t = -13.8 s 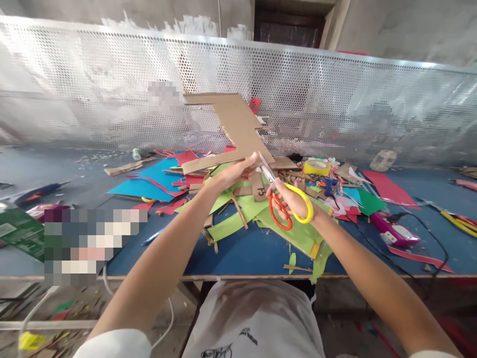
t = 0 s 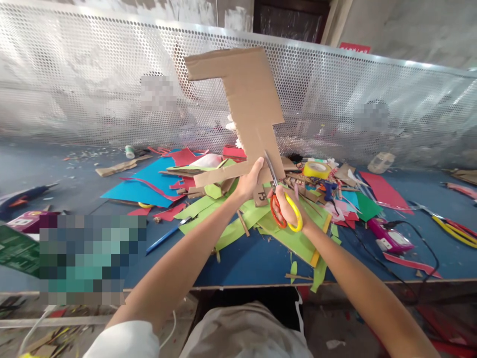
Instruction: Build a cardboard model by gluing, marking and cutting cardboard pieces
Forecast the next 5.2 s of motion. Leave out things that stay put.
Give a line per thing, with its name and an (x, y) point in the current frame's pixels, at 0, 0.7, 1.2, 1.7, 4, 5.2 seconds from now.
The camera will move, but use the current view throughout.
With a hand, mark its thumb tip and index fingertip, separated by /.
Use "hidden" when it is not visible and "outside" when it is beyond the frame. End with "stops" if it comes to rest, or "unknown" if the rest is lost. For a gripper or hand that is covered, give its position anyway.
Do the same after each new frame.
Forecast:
large notched brown cardboard piece: (253, 109) (245, 113) hidden hidden (261, 103) (259, 105)
right hand: (277, 183)/(270, 200) (265, 189)/(265, 199) (264, 191)/(266, 190) (268, 189)/(265, 177) (276, 183)/(271, 180) (273, 185)/(269, 180)

